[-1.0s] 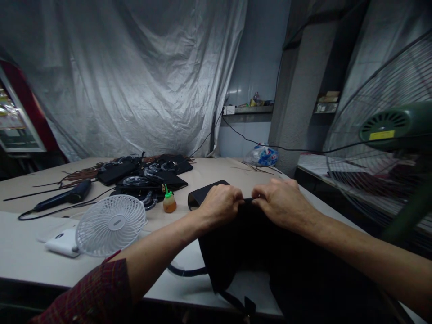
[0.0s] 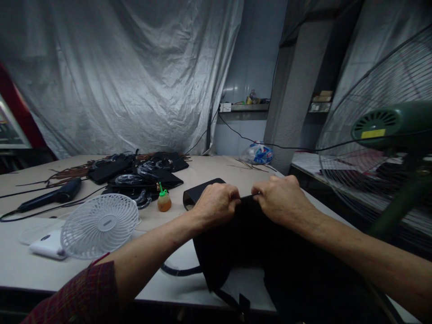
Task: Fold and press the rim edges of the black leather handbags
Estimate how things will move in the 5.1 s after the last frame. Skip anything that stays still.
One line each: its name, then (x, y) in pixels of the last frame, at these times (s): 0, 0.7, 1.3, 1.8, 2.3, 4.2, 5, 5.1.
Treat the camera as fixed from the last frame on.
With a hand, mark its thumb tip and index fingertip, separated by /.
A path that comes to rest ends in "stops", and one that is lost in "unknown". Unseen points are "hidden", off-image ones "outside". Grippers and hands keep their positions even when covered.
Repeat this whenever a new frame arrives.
black leather handbag: (255, 248) (257, 248) (257, 249) (258, 250) (258, 249) (255, 252) (257, 259) (257, 259)
left hand: (238, 202)/(238, 204) (245, 198)/(244, 198) (249, 197)/(253, 195) (247, 198)/(253, 197) (253, 196)/(255, 197) (231, 199)/(229, 194) (261, 197)/(258, 197) (260, 195)/(257, 196)
right hand: (257, 194)/(255, 198) (261, 195)/(258, 192) (268, 194)/(268, 198) stops

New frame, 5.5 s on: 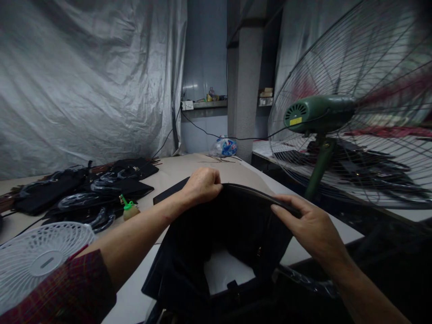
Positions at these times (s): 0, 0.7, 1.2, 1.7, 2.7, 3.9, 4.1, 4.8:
left hand: (218, 186)/(219, 188) (219, 187)/(219, 189) (219, 187)/(219, 190) (220, 187)/(220, 189) (219, 187)/(220, 189) (219, 187)/(224, 182) (224, 190)/(230, 186) (228, 188)/(227, 189)
right hand: (274, 206)/(272, 199) (271, 200)/(272, 204) (262, 194)/(259, 194) (254, 191)/(254, 193) (253, 195)/(251, 195) (241, 194)/(237, 192) (243, 198)/(241, 196) (244, 193)/(244, 198)

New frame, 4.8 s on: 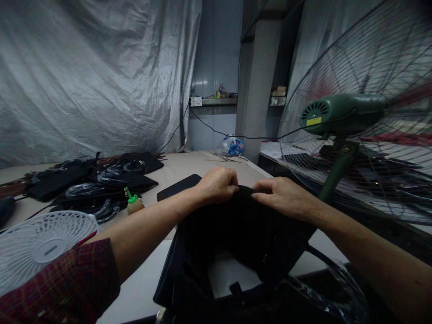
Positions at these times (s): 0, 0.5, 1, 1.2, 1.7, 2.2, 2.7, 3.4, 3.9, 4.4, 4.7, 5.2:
left hand: (237, 189)/(235, 189) (237, 189)/(237, 190) (208, 200)/(214, 188) (213, 200)/(219, 187) (223, 191)/(228, 190) (224, 191)/(224, 192) (222, 190)/(223, 190) (219, 190)/(221, 191) (227, 191)/(225, 193) (224, 189)/(223, 192) (222, 191)/(222, 188) (213, 198)/(214, 194)
right hand: (255, 196)/(254, 200) (247, 191)/(244, 192) (254, 192)/(255, 199) (255, 192)/(253, 199) (253, 193)/(252, 200) (253, 193)/(251, 200) (242, 192)/(238, 192) (235, 193)/(233, 193) (238, 193)/(238, 192) (235, 191)/(229, 190) (235, 190)/(232, 192) (227, 191)/(226, 194)

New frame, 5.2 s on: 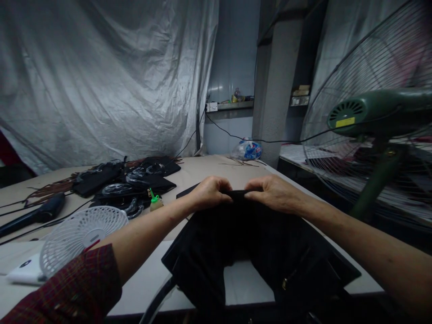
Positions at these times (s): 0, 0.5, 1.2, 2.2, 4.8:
left hand: (232, 202)/(233, 198) (237, 198)/(235, 198) (243, 192)/(240, 194) (218, 209)/(211, 214) (219, 276)/(220, 246)
right hand: (247, 195)/(246, 199) (248, 195)/(249, 198) (247, 192)/(248, 198) (233, 198)/(232, 196) unknown

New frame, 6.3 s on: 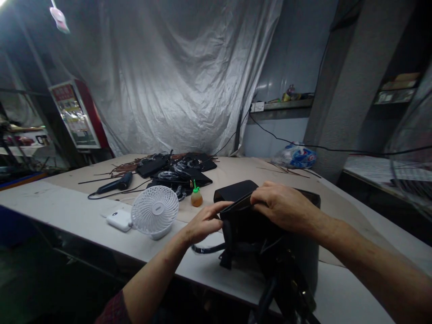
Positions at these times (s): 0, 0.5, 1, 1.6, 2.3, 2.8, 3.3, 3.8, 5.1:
left hand: (226, 225)/(238, 206) (237, 213)/(240, 206) (236, 213)/(238, 207) (238, 215)/(239, 207) (235, 210)/(233, 213) (236, 208)/(233, 213) (248, 201)/(254, 197) (248, 202)/(255, 199) (259, 198)/(262, 199)
right hand: (256, 205)/(255, 209) (254, 201)/(255, 206) (251, 197)/(254, 200) (250, 196)/(248, 197) (251, 198)/(251, 203) (252, 198)/(253, 203) (268, 197)/(264, 194) (275, 191)/(269, 190) (279, 190)/(274, 192)

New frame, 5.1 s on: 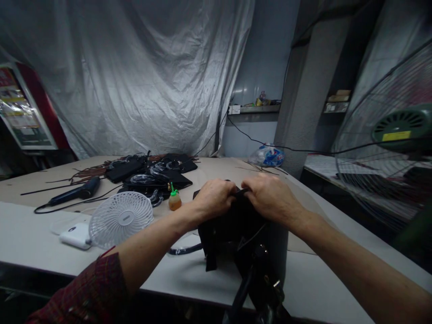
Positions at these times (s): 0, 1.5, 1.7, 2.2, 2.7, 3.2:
black leather handbag: (243, 236) (246, 235) (247, 232) (247, 232) (247, 234) (248, 224)
left hand: (233, 198)/(236, 199) (252, 191)/(252, 193) (252, 191)/(250, 194) (253, 193)/(251, 195) (261, 192)/(260, 190) (232, 182)/(231, 183)
right hand: (250, 189)/(246, 191) (264, 186)/(258, 187) (271, 187)/(265, 183) (269, 188)/(266, 190) (269, 187)/(264, 189) (288, 191)/(286, 187)

